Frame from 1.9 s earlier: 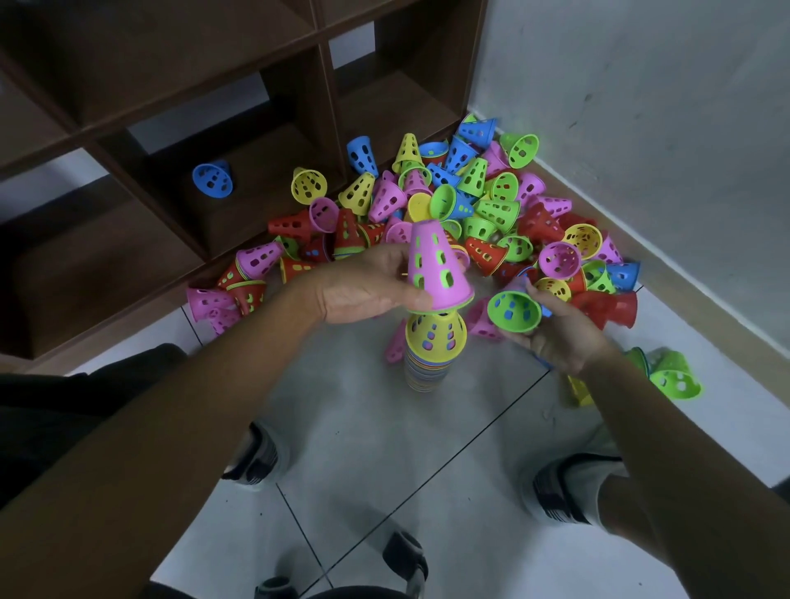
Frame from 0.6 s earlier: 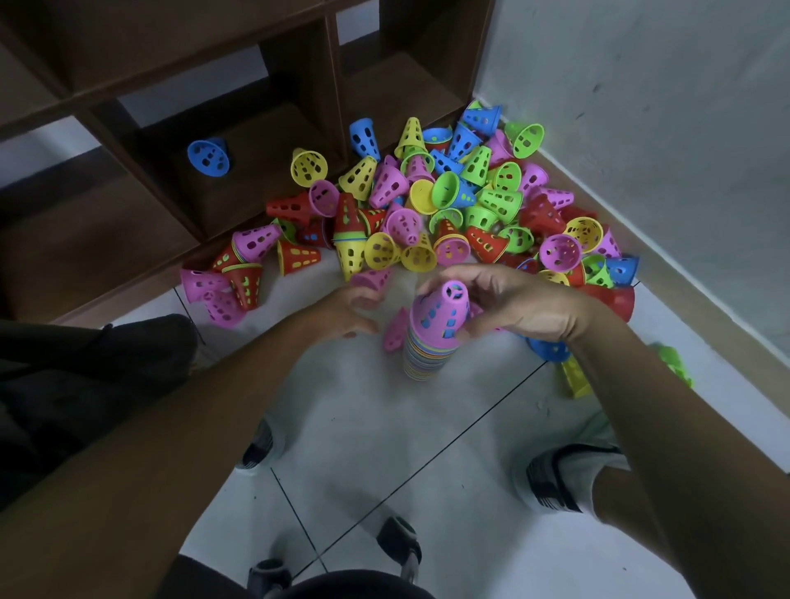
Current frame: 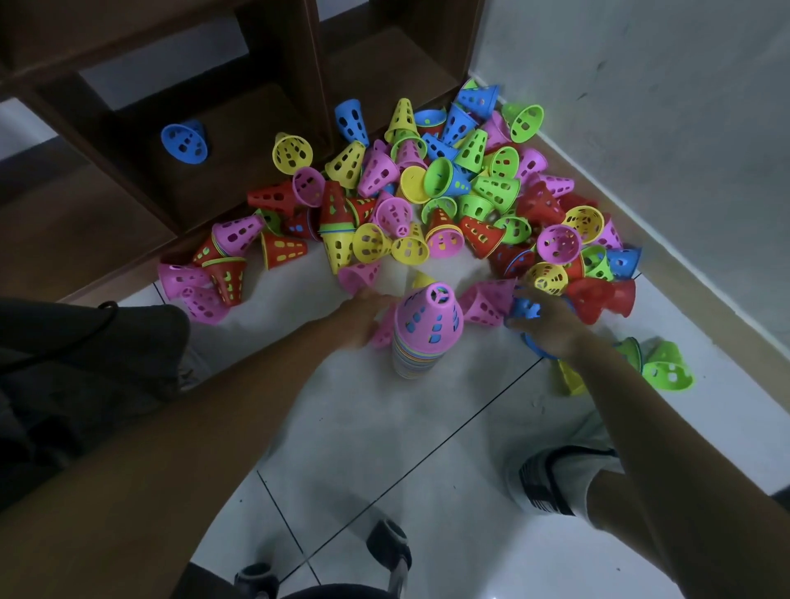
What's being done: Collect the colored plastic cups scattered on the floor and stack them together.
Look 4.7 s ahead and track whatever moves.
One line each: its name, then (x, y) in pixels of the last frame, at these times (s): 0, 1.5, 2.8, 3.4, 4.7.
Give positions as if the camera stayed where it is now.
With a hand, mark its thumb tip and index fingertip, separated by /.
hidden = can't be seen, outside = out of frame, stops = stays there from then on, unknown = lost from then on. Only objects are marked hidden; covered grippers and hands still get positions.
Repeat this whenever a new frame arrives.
pink plastic cup: (384, 329) (407, 197) (433, 345) hidden hidden
blue plastic cup: (537, 343) (537, 349) (450, 246) (429, 321) (429, 321)
pink plastic cup: (358, 277) (358, 277) hidden (362, 274) (410, 219)
left hand: (370, 318)/(387, 297) (396, 153)/(403, 167) (413, 335)/(435, 286) (366, 275)/(364, 259) (418, 229)/(419, 222)
right hand: (509, 323)/(514, 294) (526, 334)/(550, 323) (456, 278)/(432, 208) (479, 268)/(457, 231) (467, 335)/(479, 306)

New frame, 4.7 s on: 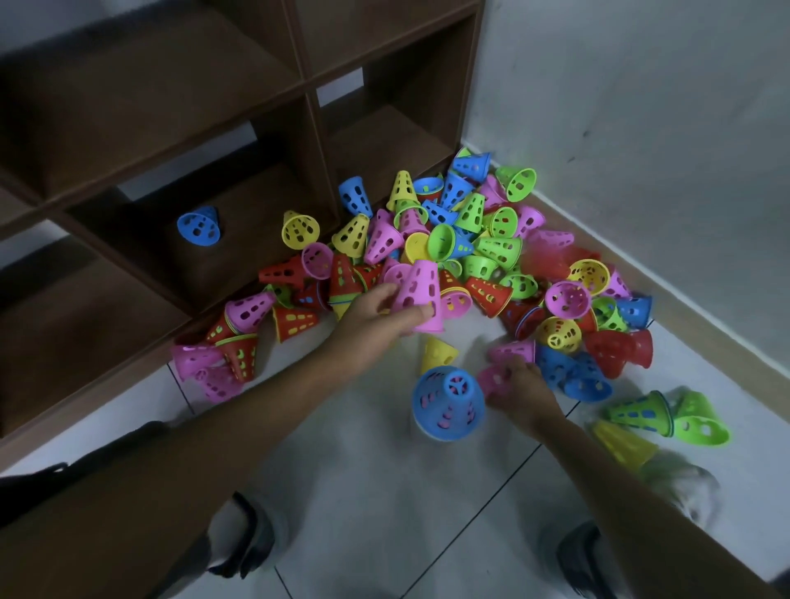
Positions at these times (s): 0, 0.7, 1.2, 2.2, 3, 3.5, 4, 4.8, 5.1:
pink plastic cup: (420, 296) (455, 404) hidden hidden hidden hidden hidden hidden hidden
pink plastic cup: (495, 380) (544, 294) (463, 380) (458, 393) (458, 393) (458, 393) hidden hidden hidden
pink plastic cup: (219, 383) (219, 383) hidden hidden (335, 359) (437, 345) (450, 421) hidden hidden
pink plastic cup: (515, 353) (515, 353) (515, 353) (512, 359) (508, 357) (527, 261) (521, 265) (458, 394) (454, 398)
nested red and green cups: (239, 356) (239, 356) (239, 356) (239, 356) (239, 356) (239, 356) (239, 356) (257, 354) (261, 354)
left hand: (430, 313)/(430, 302) (449, 429)/(468, 362) (346, 380)/(345, 328) (254, 411)/(240, 356) (332, 350)/(328, 343) (435, 338)/(449, 297) (462, 432)/(479, 369) (300, 382)/(296, 350) (289, 398)/(285, 355)
right hand: (484, 401)/(494, 368) (551, 320)/(529, 270) (482, 424)/(441, 367) (504, 384)/(511, 364) (522, 358)/(517, 348) (556, 277)/(542, 261) (554, 270)/(515, 257) (479, 374)/(473, 371) (502, 377)/(506, 364)

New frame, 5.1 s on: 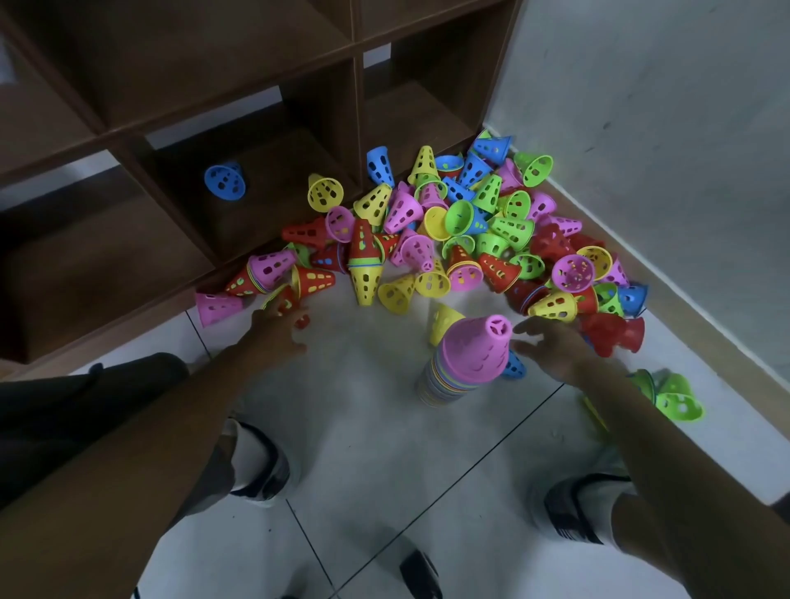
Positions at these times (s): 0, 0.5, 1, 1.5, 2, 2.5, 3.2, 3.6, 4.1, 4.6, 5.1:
nested red and green cups: (285, 305) (286, 303) (327, 311) (452, 229) (506, 276) (492, 347) (478, 370) hidden hidden hidden hidden
blue plastic cup: (513, 367) (513, 367) (513, 363) (512, 378) (532, 337) (555, 254) (497, 334) (481, 347) (473, 351) stops
yellow plastic cup: (396, 294) (396, 294) (396, 294) (396, 294) (396, 294) (396, 294) (396, 294) (396, 294) (402, 291) (399, 298) (413, 287)
yellow plastic cup: (443, 324) (443, 324) (443, 324) (443, 324) (443, 324) (443, 324) (443, 324) (443, 324) (443, 324) (442, 320) (464, 314)
left hand: (306, 350)/(304, 310) (302, 344)/(296, 315) (323, 332)/(320, 321) (450, 281)/(451, 223) (480, 330)/(506, 287) (475, 384)/(489, 312) (397, 352)/(396, 315) (383, 323)/(376, 288) (401, 324)/(404, 283) (400, 321)/(396, 294) (400, 289)/(402, 285)
right hand: (511, 343)/(514, 332) (498, 392)/(500, 351) (516, 382)/(509, 344) (527, 370)/(527, 373) (550, 345)/(536, 358) (555, 279)/(546, 283) (522, 319)/(520, 337) (523, 336)/(514, 356) (464, 346)/(463, 313) (452, 332)/(451, 327) (483, 320)/(477, 316)

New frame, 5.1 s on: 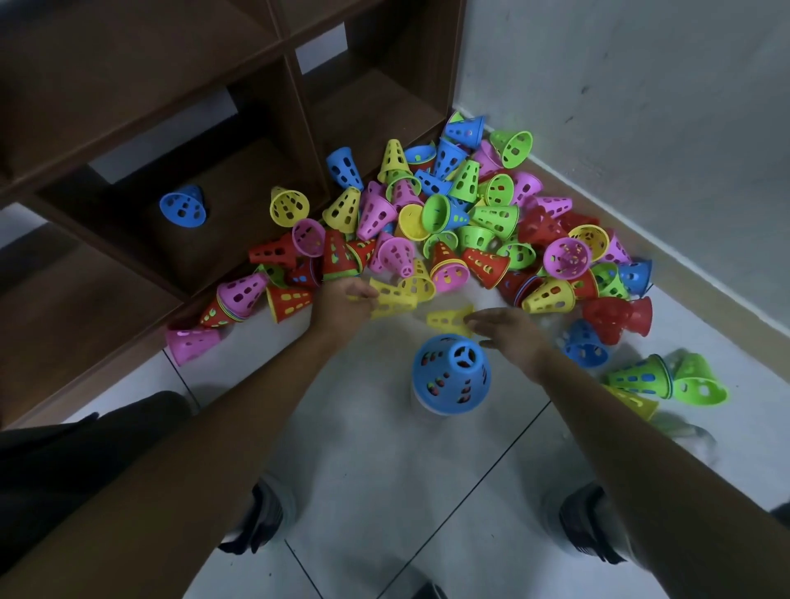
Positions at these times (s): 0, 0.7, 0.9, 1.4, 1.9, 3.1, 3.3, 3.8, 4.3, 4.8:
yellow plastic cup: (391, 298) (466, 273) (485, 297) (466, 384) (460, 404) hidden hidden hidden hidden hidden
yellow plastic cup: (451, 320) (508, 278) (525, 248) (532, 232) (467, 341) (453, 367) stops
yellow plastic cup: hidden hidden hidden hidden hidden (349, 295) (349, 294) (368, 349) (415, 286) (469, 215)
yellow plastic cup: (549, 298) (549, 298) (549, 298) (549, 298) hidden (548, 298) (551, 299) (522, 317) (543, 327) (547, 290)
left hand: (376, 303)/(376, 299) (433, 299)/(456, 220) (435, 310)/(471, 241) (431, 383)/(464, 320) (417, 374)/(446, 330) (356, 319)/(351, 282) (353, 321)/(347, 282) (358, 335)/(353, 341) (396, 262)/(391, 279) (425, 231)/(428, 216)
right hand: (470, 325)/(464, 321) (532, 288)/(532, 272) (540, 276)/(539, 254) (553, 260)/(516, 217) (503, 324)/(471, 293) (533, 321)/(540, 306) (538, 314)/(545, 306) (525, 325)/(524, 322) (563, 322)/(555, 316) (574, 309)/(571, 289)

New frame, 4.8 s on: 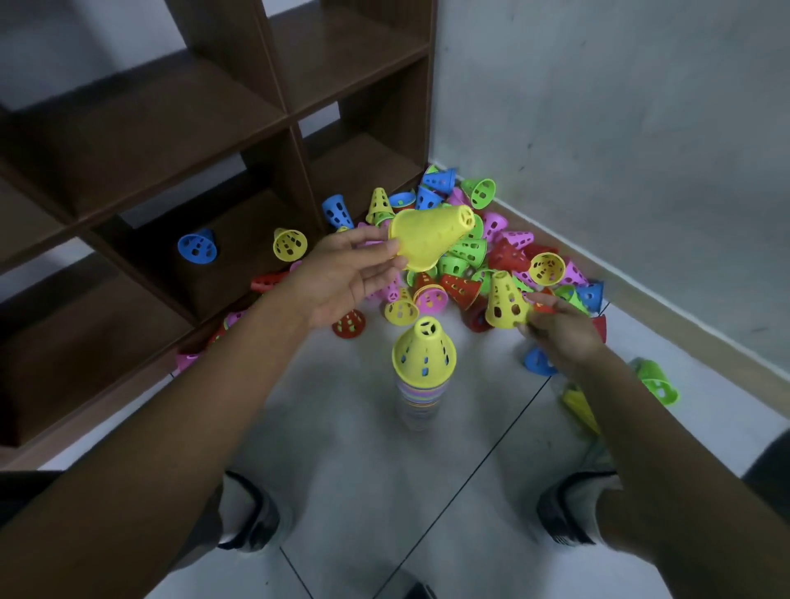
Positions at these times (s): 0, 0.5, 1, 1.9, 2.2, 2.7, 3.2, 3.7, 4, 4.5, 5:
yellow plastic cup: (430, 235) (428, 292) (427, 344) hidden hidden hidden hidden hidden hidden hidden hidden
yellow plastic cup: (506, 301) (489, 270) (459, 245) (427, 357) stops
nested red and green cups: (348, 324) (348, 324) (348, 324) (348, 324) (346, 316) (350, 326) (359, 334) (349, 329) (362, 297) (404, 240) (424, 324)
nested yellow and pink cups: (430, 299) (430, 299) (430, 299) (430, 299) (430, 299) (423, 295) (431, 305) (439, 307) (439, 296) (460, 242) (472, 208)
left hand: (396, 247)/(399, 237) (394, 299)/(408, 278) (392, 343)/(403, 327) (348, 331)/(346, 309) (347, 329)/(335, 292) (349, 340)/(342, 315) (364, 345)/(351, 324) (356, 335)/(344, 326) (363, 300)/(357, 288) (398, 245)/(405, 232) (413, 331)/(435, 305)
right hand: (529, 316)/(526, 300) (511, 280)/(492, 271) (475, 242)/(451, 238) (438, 294)/(434, 286) (431, 309)/(440, 284) (412, 303)/(420, 284) (433, 298)/(433, 295) (450, 293)/(444, 292) (455, 294)/(452, 295) (484, 250)/(480, 248) (507, 222)/(508, 217)

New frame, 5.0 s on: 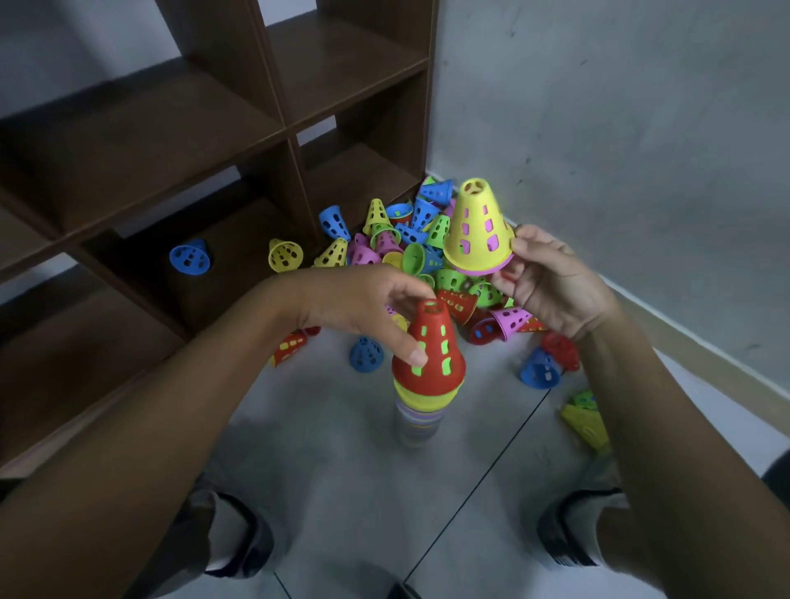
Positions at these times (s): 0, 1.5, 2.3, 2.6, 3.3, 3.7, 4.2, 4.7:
nested yellow and pink cups: (478, 228) (428, 370) (428, 370) (428, 370) (428, 370) (428, 370) hidden hidden
blue plastic cup: (367, 354) (367, 354) (371, 375) (372, 372) (388, 280) (431, 280) (427, 360) (426, 360)
nested red and yellow cups: (421, 300) (421, 300) (421, 300) (427, 301) (443, 300) (476, 284) (481, 252) (460, 269)
left hand: (418, 356)/(439, 328) (372, 350)/(377, 328) (374, 385)/(369, 362) (374, 373)/(365, 356) (393, 262)/(388, 270) (445, 268)/(450, 253) (428, 376)/(440, 331) (380, 363)/(384, 326)
right hand: (513, 244)/(514, 238) (449, 328)/(444, 313) (414, 314)/(424, 289) (417, 315)/(427, 299) (457, 291)/(452, 297) (488, 287)/(487, 279) (506, 252)/(514, 247) (493, 261)/(465, 253)

